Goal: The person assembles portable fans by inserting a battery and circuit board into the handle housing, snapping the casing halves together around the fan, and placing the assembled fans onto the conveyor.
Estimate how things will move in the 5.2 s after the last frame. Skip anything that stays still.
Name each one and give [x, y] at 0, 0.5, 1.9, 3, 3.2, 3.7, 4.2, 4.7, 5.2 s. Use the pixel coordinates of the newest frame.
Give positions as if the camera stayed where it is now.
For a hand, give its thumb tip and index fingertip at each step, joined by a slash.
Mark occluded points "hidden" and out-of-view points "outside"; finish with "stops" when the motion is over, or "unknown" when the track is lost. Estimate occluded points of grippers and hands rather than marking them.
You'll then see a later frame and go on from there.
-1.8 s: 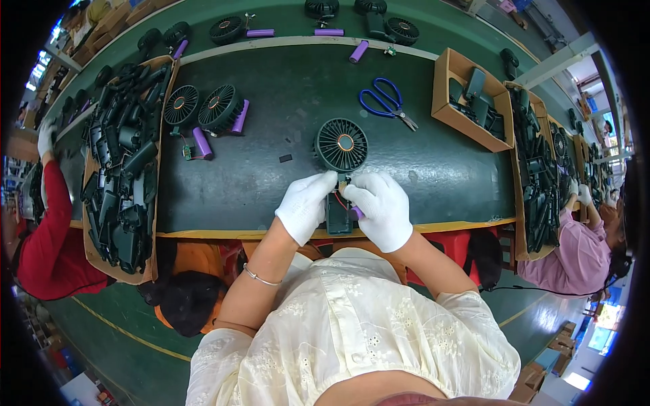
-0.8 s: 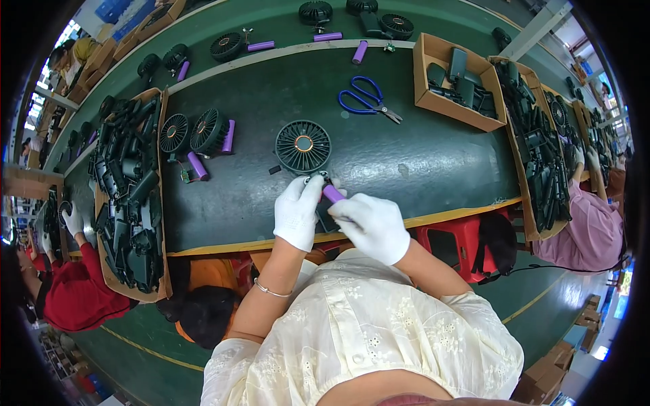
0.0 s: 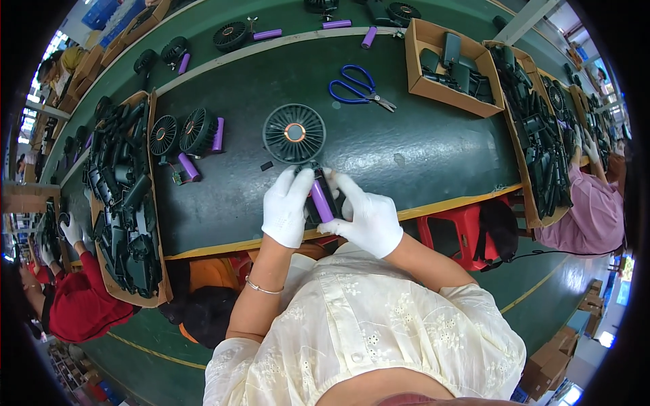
dark green portable fan: [295, 134] [290, 125] [306, 128] [271, 136] [264, 137] [275, 133] [266, 161] [286, 146] [244, 128]
purple battery: [321, 201] [317, 195] [336, 192] [332, 184] [329, 182] hidden hidden hidden hidden
dark green handle cover: hidden hidden [462, 68] [365, 136] [361, 147] [331, 179] [329, 194] [333, 192] [330, 156]
dark green handle housing: [321, 200] [313, 196] [330, 185] [326, 179] [324, 178] hidden hidden hidden hidden
left hand: [305, 171]/[318, 169] [300, 164]/[314, 158] [327, 186]/[324, 162] [316, 176]/[318, 160] [314, 174]/[314, 161] [321, 182]/[320, 155] [314, 193]/[315, 167] [325, 193]/[326, 161] [291, 166]/[308, 150]
right hand: [322, 230]/[333, 178] [327, 200]/[325, 194] [448, 70]/[457, 60] [384, 150]/[370, 119] [373, 164]/[367, 130] [335, 197]/[332, 164] [338, 223]/[330, 188] [332, 215]/[333, 222] [333, 169]/[330, 152]

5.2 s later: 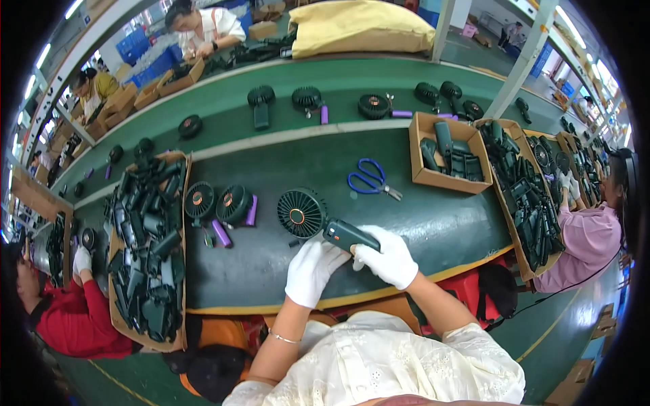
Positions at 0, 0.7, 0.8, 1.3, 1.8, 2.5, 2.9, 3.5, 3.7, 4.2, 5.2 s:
dark green portable fan: [302, 212] [357, 60] [452, 102] stops
dark green portable fan: [306, 97] [306, 97] [306, 97] [322, 87] [343, 61] [372, 218] [323, 279] [380, 225] [372, 224] [314, 201] [336, 221]
purple battery: [324, 115] [324, 115] [324, 115] [329, 115] [335, 116] hidden hidden [377, 271] [372, 270] [374, 284] [367, 259]
dark green handle cover: [350, 238] hidden hidden hidden hidden [449, 114] stops
dark green handle housing: hidden hidden hidden hidden hidden [190, 227] [304, 238] [335, 253] [344, 268] [326, 273] [339, 282]
left hand: [317, 244]/[330, 231] [324, 245]/[338, 235] [321, 245]/[335, 236] [334, 250]/[348, 237] [222, 274]/[226, 258] [178, 242]/[178, 232] [298, 252]/[293, 226] [344, 257]/[345, 244] [358, 266]/[354, 257] [317, 241]/[332, 236] [334, 254]/[338, 252]
right hand: [353, 248]/[349, 234] [360, 102]/[364, 97] [334, 93]/[342, 83] [334, 99]/[343, 78] [372, 69]/[368, 69] [380, 231]/[376, 209] [332, 298]/[322, 262] [371, 245]/[369, 229] [368, 243]/[361, 232] [374, 276]/[351, 281] [348, 267]/[348, 257]

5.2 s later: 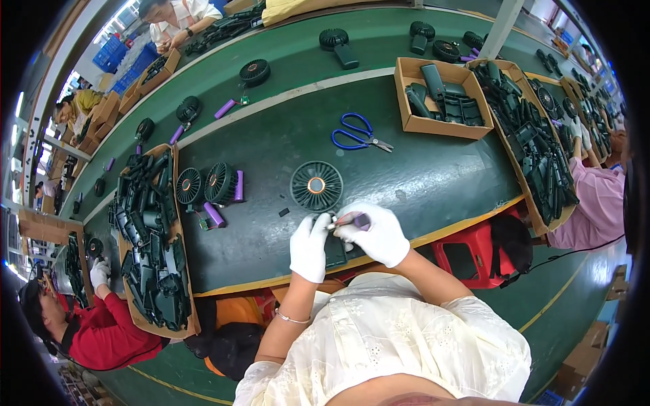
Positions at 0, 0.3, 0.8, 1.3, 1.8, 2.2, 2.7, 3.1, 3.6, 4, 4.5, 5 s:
dark green portable fan: [316, 186] [324, 183] [320, 183] [320, 185] [320, 186] [301, 185] [305, 182] [296, 181] [284, 194] [298, 201] stops
purple battery: [361, 220] [362, 208] [354, 222] [346, 236] [348, 233] [349, 208] [334, 227] [325, 234] [330, 234] [339, 245] stops
dark green handle housing: [333, 248] [330, 241] [330, 240] [332, 243] [335, 246] [331, 237] [326, 239] [325, 233] [328, 230] [340, 240] stops
left hand: [323, 220]/[329, 216] [319, 209]/[338, 216] [315, 210]/[335, 213] [316, 213]/[329, 213] [327, 220]/[332, 218] [318, 212]/[330, 208] [314, 210]/[329, 210] [307, 207]/[314, 206] [310, 220]/[310, 192] [317, 231]/[323, 214] [314, 227]/[321, 218] [319, 226]/[326, 207]
right hand: [338, 232]/[337, 222] [342, 218]/[336, 207] [347, 226]/[335, 214] [344, 233]/[331, 223] [347, 232]/[337, 223] [355, 220]/[344, 202] [340, 259]/[337, 250] [325, 258]/[331, 225] [341, 226]/[337, 233] [343, 224]/[333, 227] [341, 230]/[327, 218] [344, 225]/[331, 219]

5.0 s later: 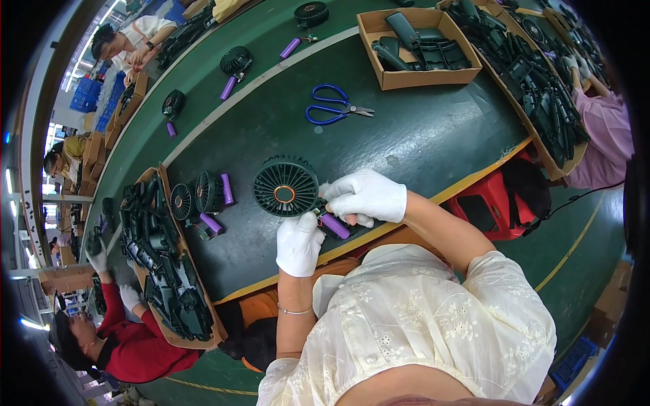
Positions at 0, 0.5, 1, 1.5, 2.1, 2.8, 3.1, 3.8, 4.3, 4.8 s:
dark green portable fan: [285, 188] [294, 180] [277, 179] [282, 177] [288, 174] [277, 181] [273, 182] [272, 208] [279, 170] [302, 14]
dark green handle cover: [402, 29] [402, 29] [402, 29] [399, 3] [358, 174] [319, 209] [313, 213] [321, 232] [316, 196] hidden
dark green handle housing: [332, 220] [327, 223] [322, 217] [321, 215] [320, 212] hidden hidden hidden hidden hidden
left hand: [309, 214]/[316, 190] [318, 217]/[319, 212] [314, 214]/[309, 193] unknown
right hand: [335, 207]/[323, 202] [331, 206]/[329, 198] [393, 61]/[391, 49] [393, 9]/outside [379, 180]/[363, 155] [334, 228]/[319, 192] [331, 232]/[316, 203] [328, 255]/[331, 243] [327, 206]/[327, 207] [283, 48]/[277, 36]

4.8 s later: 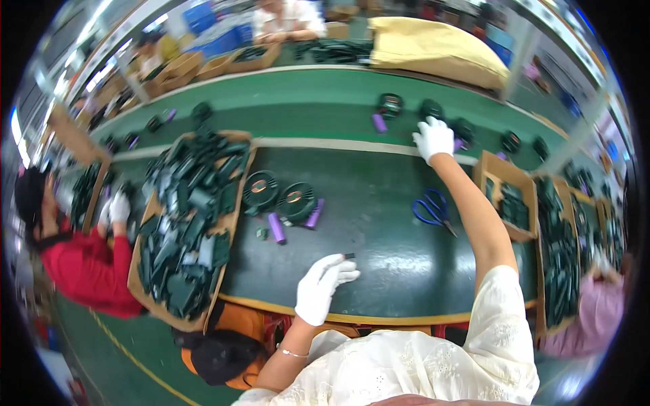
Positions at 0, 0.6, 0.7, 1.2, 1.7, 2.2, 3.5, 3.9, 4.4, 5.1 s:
dark green portable fan: [430, 111] [451, 111] stops
dark green portable fan: [390, 105] [396, 111] [389, 125] [413, 183] [410, 194] [417, 257] [400, 287] [424, 308] [395, 247] [395, 246]
purple battery: [379, 123] [393, 131] [399, 145] [440, 246] [445, 247] [420, 274] [415, 257] [415, 253] [399, 272] [393, 272]
dark green handle housing: hidden [189, 287] [189, 286] [167, 274] [309, 283] [356, 279] hidden hidden [370, 298] [372, 292]
left hand: [333, 270]/[340, 258] [197, 296]/[174, 283] [198, 296]/[173, 282] [172, 270]/[152, 263] [309, 275]/[312, 259] [362, 272]/[364, 257] [379, 290]/[374, 269] [388, 294]/[390, 275] [375, 268]/[378, 262] [368, 259]/[383, 264]
right hand: [418, 135]/[420, 122] [401, 133]/[400, 125] [409, 145]/[406, 136] [451, 248]/[446, 241] [402, 197]/[419, 163] [410, 242]/[405, 228] [402, 265]/[395, 263] [404, 263]/[398, 255] [385, 282]/[381, 272] [386, 272]/[384, 268]

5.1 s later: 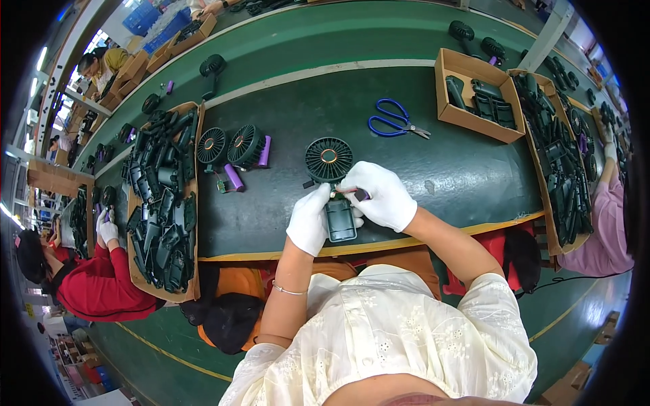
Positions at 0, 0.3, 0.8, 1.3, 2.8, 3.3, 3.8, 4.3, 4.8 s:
dark green portable fan: [329, 159] [330, 159] [292, 159] [289, 155] [286, 147] [298, 150] [302, 148] [293, 154] [300, 154]
purple battery: [362, 194] [357, 191] [349, 185] [340, 175] [331, 180] [334, 187] [345, 195] [340, 194] hidden
dark green handle cover: [456, 92] [456, 92] [456, 92] [456, 92] [456, 92] [456, 92] [456, 89] [434, 87] [340, 187]
dark green handle housing: [340, 219] [343, 220] [337, 200] [332, 202] [328, 178] [338, 193] [342, 189] [335, 189] hidden
left hand: [326, 184]/[345, 187] [324, 184]/[341, 181] [316, 181]/[328, 176] [308, 179]/[318, 182] [314, 169]/[321, 161] [332, 187]/[330, 166] [333, 186]/[332, 167] [329, 187]/[326, 166] [328, 191]/[330, 174]
right hand: [348, 194]/[343, 190] [353, 203]/[342, 198] [351, 194]/[342, 178] [349, 201]/[342, 194] [335, 201]/[342, 192] [344, 190]/[347, 192] [454, 91]/[455, 79] [429, 111]/[433, 78] [340, 202]/[339, 173]

